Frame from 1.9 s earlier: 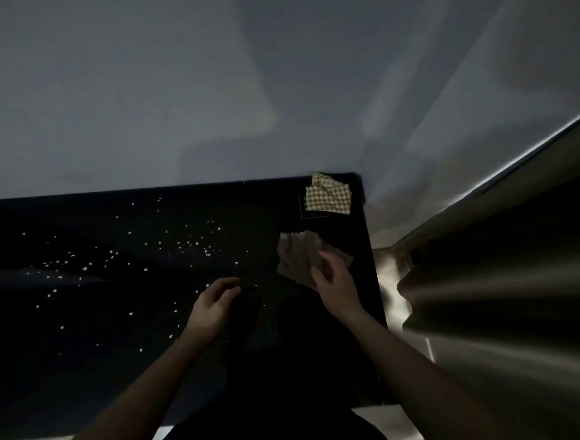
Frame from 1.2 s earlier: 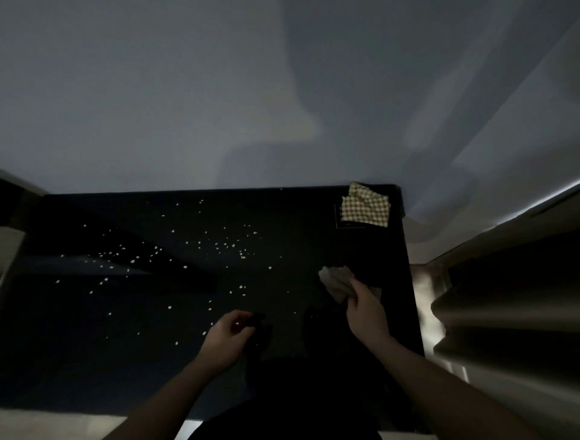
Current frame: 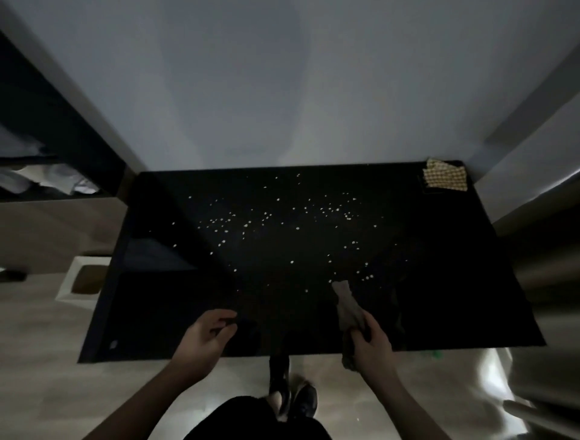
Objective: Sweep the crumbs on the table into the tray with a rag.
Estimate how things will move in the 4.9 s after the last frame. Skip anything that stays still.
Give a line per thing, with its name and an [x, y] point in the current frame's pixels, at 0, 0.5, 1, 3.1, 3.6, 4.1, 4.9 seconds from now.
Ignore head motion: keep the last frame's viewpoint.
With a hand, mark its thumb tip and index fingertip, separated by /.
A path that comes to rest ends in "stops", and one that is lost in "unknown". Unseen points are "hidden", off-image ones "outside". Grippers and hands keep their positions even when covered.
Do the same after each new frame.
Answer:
grey rag: [349, 315] [265, 320] [158, 284] [111, 287] [140, 276] [232, 259] [101, 259]
black square tray: hidden hidden [59, 281] hidden hidden [74, 303] [81, 282]
left hand: [234, 327]/[237, 315] [139, 327]/[139, 317] [63, 304]/[68, 295] unknown
right hand: [354, 331]/[350, 312] [270, 337]/[266, 317] [156, 300]/[164, 281] [104, 298]/[110, 280] [132, 292]/[143, 272] [213, 258]/[229, 245] [100, 280]/[104, 258]

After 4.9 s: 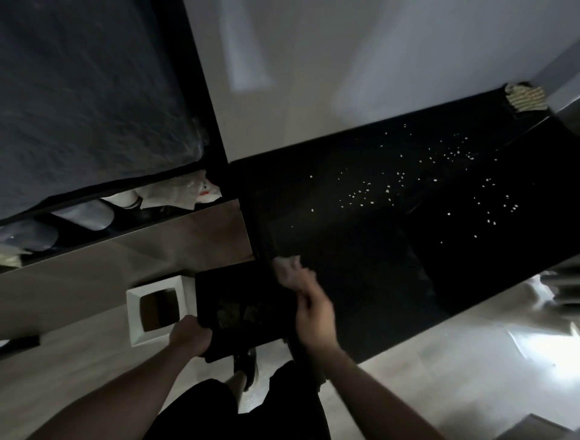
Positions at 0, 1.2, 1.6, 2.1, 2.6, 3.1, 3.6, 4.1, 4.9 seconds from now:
grey rag: [290, 272] [354, 201] [280, 241] [326, 194] [331, 170] [247, 288] [399, 181] [337, 221] [345, 251]
black square tray: [239, 309] [230, 287] [238, 286] [236, 284] [233, 276] [227, 276] [240, 294] [239, 295] [235, 310]
left hand: [202, 332]/[201, 340] [195, 311]/[198, 318] [203, 310]/[204, 315] [198, 309]/[198, 313] [203, 301]/[206, 308] [205, 305]/[199, 311] [210, 318]/[214, 325] [210, 321]/[213, 325] [200, 334]/[197, 339]
right hand: [303, 295]/[296, 270] [344, 211]/[347, 197] [284, 261]/[273, 238] [338, 211]/[333, 190] [319, 189]/[319, 170] [267, 297]/[247, 284] [403, 197]/[403, 181] [338, 244]/[335, 221] [345, 267]/[344, 245]

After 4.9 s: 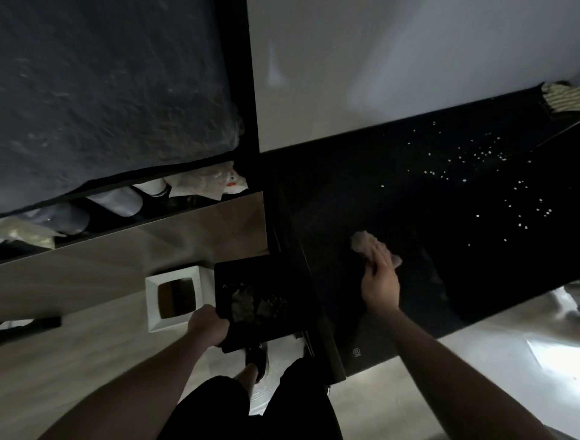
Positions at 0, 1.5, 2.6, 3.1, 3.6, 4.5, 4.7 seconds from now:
grey rag: [370, 248] [318, 427] [513, 360] [562, 278] [537, 194] [528, 264] [513, 205]
black square tray: [256, 302] [277, 426] [464, 425] [480, 383] [499, 354] [505, 338] [496, 339]
left hand: [221, 324]/[219, 329] outside outside [456, 414]/[452, 417] [490, 393]/[496, 397] [498, 369]/[492, 374] [489, 374]/[480, 376]
right hand: [370, 265]/[370, 242] outside/[319, 414] [537, 378]/[517, 352] outside/[568, 277] [544, 206]/[531, 189] [546, 272]/[531, 256] [527, 213]/[509, 197]

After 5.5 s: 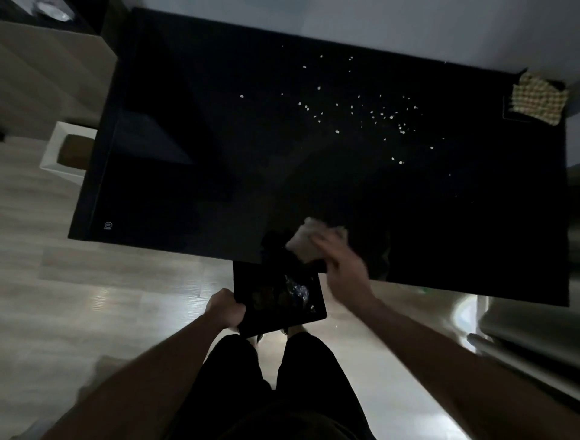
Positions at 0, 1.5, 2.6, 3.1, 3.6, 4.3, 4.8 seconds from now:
grey rag: [311, 239] [493, 173] [544, 224] [408, 288] [554, 247] [401, 298] [473, 143]
black square tray: [279, 298] [352, 302] [386, 307] [372, 314] [386, 307] [376, 322] [374, 307]
left hand: [239, 310]/[239, 314] [318, 317]/[317, 323] [355, 320]/[348, 317] [355, 320]/[349, 316] [355, 317]/[349, 318] [353, 319]/[354, 320] [337, 319]/[339, 320]
right hand: [332, 258]/[314, 237] [486, 192]/[494, 163] [540, 243]/[544, 218] [429, 305]/[410, 284] [555, 275]/[551, 247] [427, 314]/[404, 295] [481, 164]/[477, 140]

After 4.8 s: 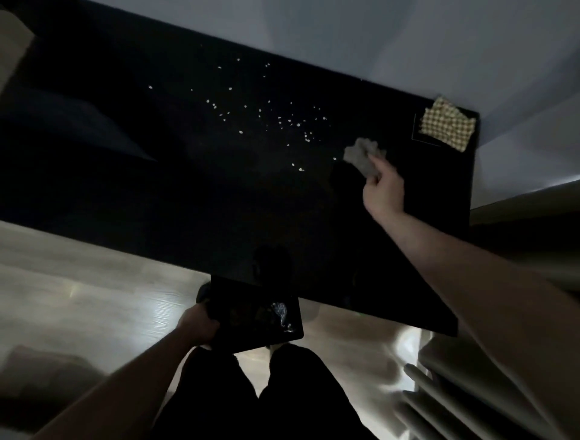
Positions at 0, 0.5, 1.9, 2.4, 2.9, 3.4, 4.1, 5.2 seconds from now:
grey rag: [363, 156] [322, 149] [272, 176] [243, 285] [275, 175] [206, 279] [262, 103] [169, 256]
black square tray: [256, 315] [252, 319] [255, 316] [231, 323] [220, 310] [178, 303] [183, 291] [164, 307]
left hand: [213, 323]/[211, 324] [208, 326]/[206, 330] [214, 327]/[210, 329] [202, 320]/[200, 321] [174, 314]/[170, 320] [151, 303]/[147, 308] [140, 304]/[137, 313] [128, 314]/[121, 321]
right hand: [370, 178]/[368, 154] [319, 174]/[315, 153] [285, 204]/[267, 180] [275, 302]/[248, 283] [266, 195]/[271, 164] [221, 302]/[199, 274] [269, 117]/[268, 92] [197, 273]/[169, 250]

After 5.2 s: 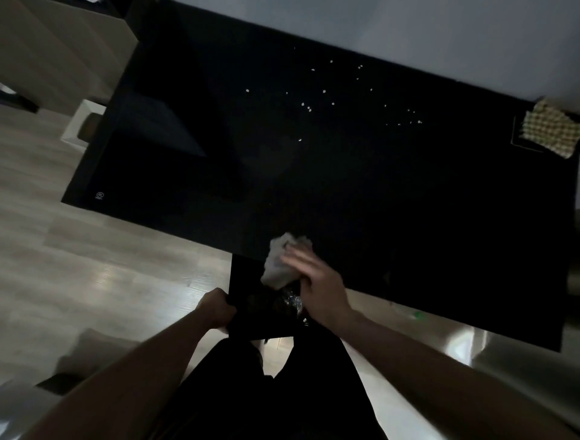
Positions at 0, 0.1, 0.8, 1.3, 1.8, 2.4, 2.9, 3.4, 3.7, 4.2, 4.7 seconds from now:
grey rag: [283, 259] [298, 222] [325, 90] [267, 255] [287, 180] [217, 239] [267, 154] [304, 72] [250, 93] [192, 244] [271, 188]
black square tray: [263, 306] [275, 298] [267, 292] [248, 298] [233, 287] [213, 283] [208, 269] [193, 265] [192, 263] [181, 284] [205, 281]
left hand: [231, 311]/[227, 317] [230, 312]/[225, 318] [228, 307]/[229, 313] [218, 304]/[215, 309] [191, 299]/[188, 304] [189, 287]/[186, 292] [167, 278]/[168, 286] [157, 265]/[152, 271] [151, 259]/[148, 269] [153, 277]/[145, 278] [160, 288]/[151, 291]
right hand: [309, 277]/[283, 253] [324, 242]/[305, 214] [325, 114]/[317, 87] [287, 273]/[262, 256] [304, 199]/[298, 172] [238, 260]/[216, 235] [276, 172]/[276, 151] [298, 89]/[309, 66] [255, 118]/[248, 92] [205, 267]/[188, 243] [287, 215]/[279, 185]

